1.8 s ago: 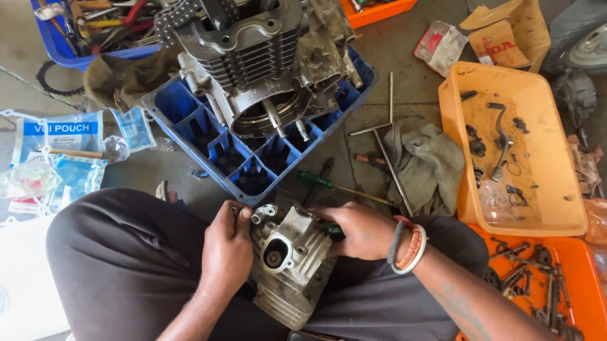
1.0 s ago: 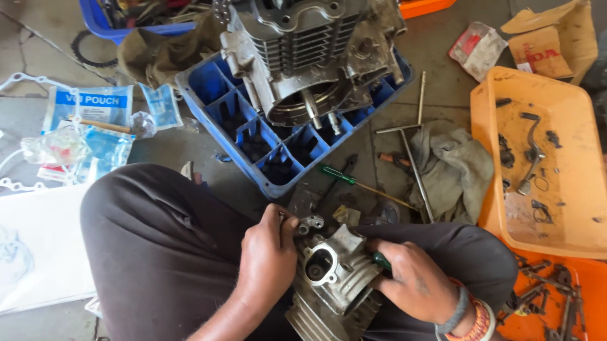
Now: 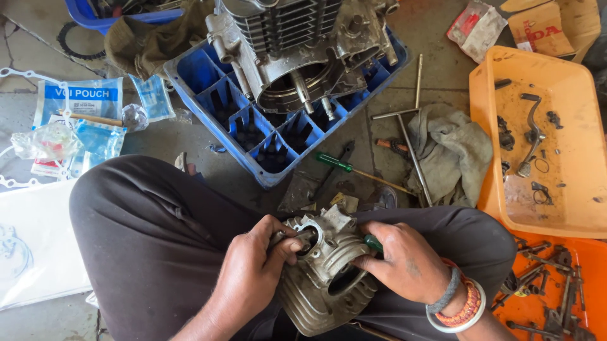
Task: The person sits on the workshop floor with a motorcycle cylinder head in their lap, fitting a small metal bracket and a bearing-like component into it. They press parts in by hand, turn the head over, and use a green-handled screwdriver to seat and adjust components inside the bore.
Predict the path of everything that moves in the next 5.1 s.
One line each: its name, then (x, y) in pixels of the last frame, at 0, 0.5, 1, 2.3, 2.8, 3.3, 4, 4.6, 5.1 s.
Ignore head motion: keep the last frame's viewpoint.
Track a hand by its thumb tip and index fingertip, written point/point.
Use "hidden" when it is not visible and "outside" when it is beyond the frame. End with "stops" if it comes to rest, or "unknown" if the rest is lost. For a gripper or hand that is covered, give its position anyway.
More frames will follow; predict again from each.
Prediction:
finned aluminium cylinder head: (325, 270) (328, 268) (327, 272) (301, 288) (290, 301) (293, 295) (311, 260) (401, 266) (382, 271)
small silver metal bracket (rocker arm): (303, 238) (309, 233) hidden hidden hidden hidden (234, 272) (210, 270) (274, 308)
short steel pin: (276, 238) (287, 237) hidden hidden hidden hidden (211, 299) (178, 304) outside
small green-handled screwdriver: (373, 243) (375, 241) (374, 249) hidden hidden hidden (381, 242) (497, 248) (474, 257)
left hand: (298, 243)/(290, 240) (312, 250)/(299, 233) (301, 252)/(297, 238) (260, 306)/(243, 311) (236, 310)/(225, 313) (234, 317)/(231, 306) (214, 296)/(204, 285) (191, 288)/(174, 291) (248, 331)/(234, 318)
right hand: (351, 259)/(349, 239) (353, 257)/(354, 238) (358, 262)/(357, 236) (343, 339)/(340, 310) unknown

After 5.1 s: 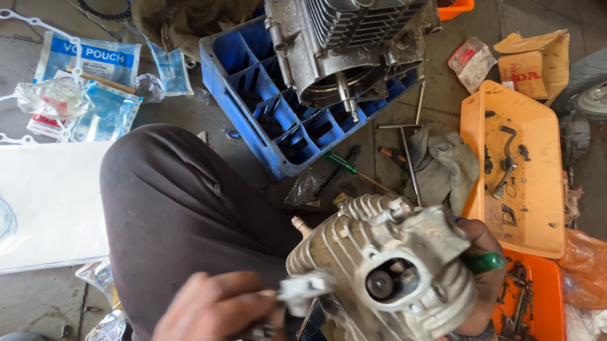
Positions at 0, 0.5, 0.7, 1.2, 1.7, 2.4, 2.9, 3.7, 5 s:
finned aluminium cylinder head: (385, 268) (371, 270) (368, 267) (405, 263) (411, 275) (380, 277) (347, 248) (346, 248) (344, 251)
small silver metal bracket (rocker arm): (303, 291) (357, 270) (356, 255) (399, 261) (425, 264) hidden hidden hidden hidden
short steel pin: (260, 332) (334, 308) (347, 296) (374, 271) (309, 242) (340, 237) (299, 211) (297, 212) (344, 190)
small green-handled screwdriver: (472, 260) (457, 265) (447, 263) (447, 242) (464, 237) (446, 248) (404, 218) (403, 223) (382, 189)
left hand: (274, 313)/(265, 297) (332, 307)/(338, 274) (341, 287)/(348, 253) (364, 291)/(366, 258) (328, 268)/(329, 232) (352, 252)/(348, 238) (314, 217)/(318, 215) (313, 218)/(317, 216) (312, 219)/(312, 217)

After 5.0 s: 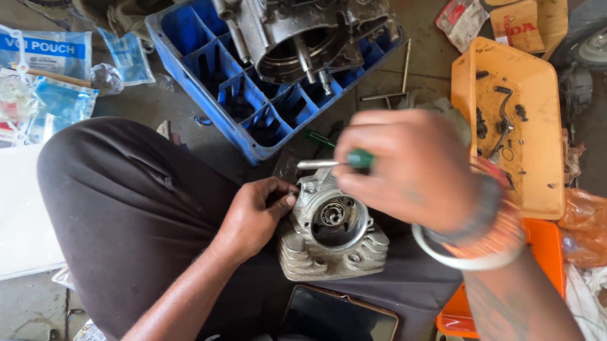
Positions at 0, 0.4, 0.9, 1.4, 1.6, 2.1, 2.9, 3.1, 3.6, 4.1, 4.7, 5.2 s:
finned aluminium cylinder head: (332, 229) (334, 226) (329, 223) (328, 221) (326, 222) (323, 220) (321, 220) (321, 221) (321, 233) (322, 231) (319, 228) (324, 231)
short steel pin: (318, 165) (377, 235) (357, 229) (344, 232) (338, 224) (327, 215) (320, 214) (316, 213) hidden hidden hidden hidden
small green-handled screwdriver: (359, 160) (444, 272) (411, 275) (389, 277) (372, 271) (351, 253) (343, 252) (339, 244) (357, 223) (358, 212) (359, 204) (363, 216)
left hand: (297, 198)/(298, 196) (297, 198)/(299, 196) (295, 195)/(297, 192) (293, 194)/(296, 188) (292, 195)/(297, 189) (291, 195)/(296, 188) (290, 195)/(295, 188) (291, 196)/(295, 189) (284, 205)/(291, 196) (282, 204)/(291, 193) (279, 210)/(290, 195) (285, 209)/(292, 192)
right hand: (340, 176)/(347, 168) (399, 251)/(414, 245) (375, 248)/(389, 242) (356, 252)/(368, 249) (347, 244)/(358, 241) (330, 227)/(341, 223) (321, 227)/(331, 222) (318, 226)/(326, 217) (324, 232)/(323, 185) (326, 221)/(330, 181) (332, 214)/(327, 167) (336, 213)/(339, 177)

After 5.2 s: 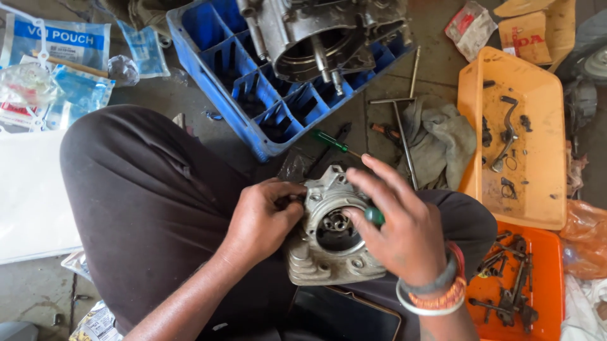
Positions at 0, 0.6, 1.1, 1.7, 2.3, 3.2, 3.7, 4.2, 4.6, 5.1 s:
short steel pin: hidden hidden hidden hidden (372, 222) (342, 236) (343, 242) (346, 239) (348, 239) (335, 224)
small green-handled screwdriver: (375, 216) (339, 255) (349, 250) (334, 270) (404, 262) (372, 285) (373, 292) (383, 288) (385, 289) (363, 280)
left hand: (296, 207)/(303, 190) (292, 207)/(301, 193) (292, 208)/(300, 195) (293, 206)/(301, 192) (289, 201)/(298, 189) (289, 200)/(300, 189) (291, 199)/(298, 188) stops
right hand: (348, 212)/(353, 176) (321, 231)/(330, 220) (321, 237)/(329, 219) (325, 238)/(330, 222) (382, 231)/(389, 218) (347, 251)/(360, 239) (350, 256)/(361, 248) (353, 252)/(364, 241) (356, 251)/(366, 241) (344, 238)/(350, 227)

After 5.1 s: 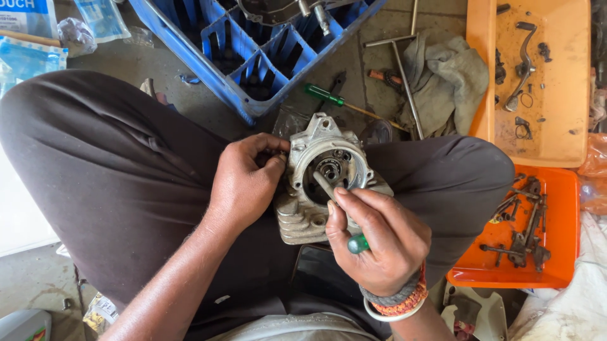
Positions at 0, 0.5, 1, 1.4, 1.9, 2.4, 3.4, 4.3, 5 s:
short steel pin: (324, 186) (311, 169) hidden hidden hidden hidden hidden hidden hidden
small green-handled screwdriver: (358, 244) (337, 218) (349, 170) (351, 153) (352, 155) (348, 157) (315, 213) (450, 198) (397, 151)
right hand: (336, 200)/(341, 188) (322, 188)/(315, 166) (308, 183)/(328, 130) (308, 184)/(319, 112) (307, 182)/(325, 117) (313, 177)/(326, 121) (312, 199)/(307, 176) (439, 217)/(438, 201) (394, 155)/(407, 133)

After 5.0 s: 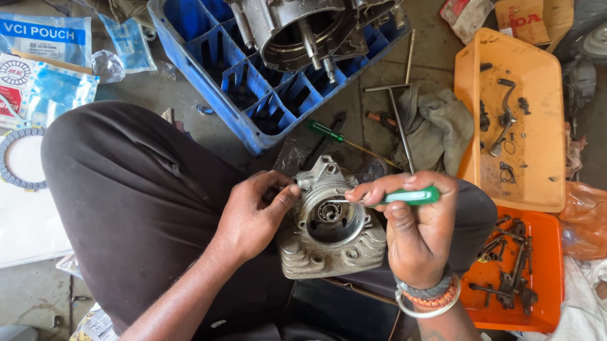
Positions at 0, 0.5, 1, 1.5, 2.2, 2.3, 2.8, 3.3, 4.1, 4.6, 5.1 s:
small green-handled screwdriver: (398, 198) (399, 193) (402, 224) (399, 226) (401, 232) (397, 234) (395, 232) (393, 231) (385, 236) (343, 282) (338, 266)
left hand: (297, 192)/(292, 191) (320, 227)/(295, 189) (324, 238)/(297, 188) (322, 238)/(296, 188) (320, 237)/(297, 185) (320, 238)/(297, 184) (320, 238)/(297, 185) (318, 238)/(296, 185) (316, 232)/(295, 183) (311, 222)/(295, 184) (305, 205)/(295, 183)
right hand: (396, 202)/(407, 182) (401, 194)/(409, 177) (399, 231)/(421, 213) (403, 233)/(419, 217) (406, 240)/(423, 224) (398, 243)/(418, 226) (400, 240)/(417, 224) (397, 240)/(414, 221) (379, 238)/(394, 228) (326, 280)/(349, 287) (322, 281)/(349, 291)

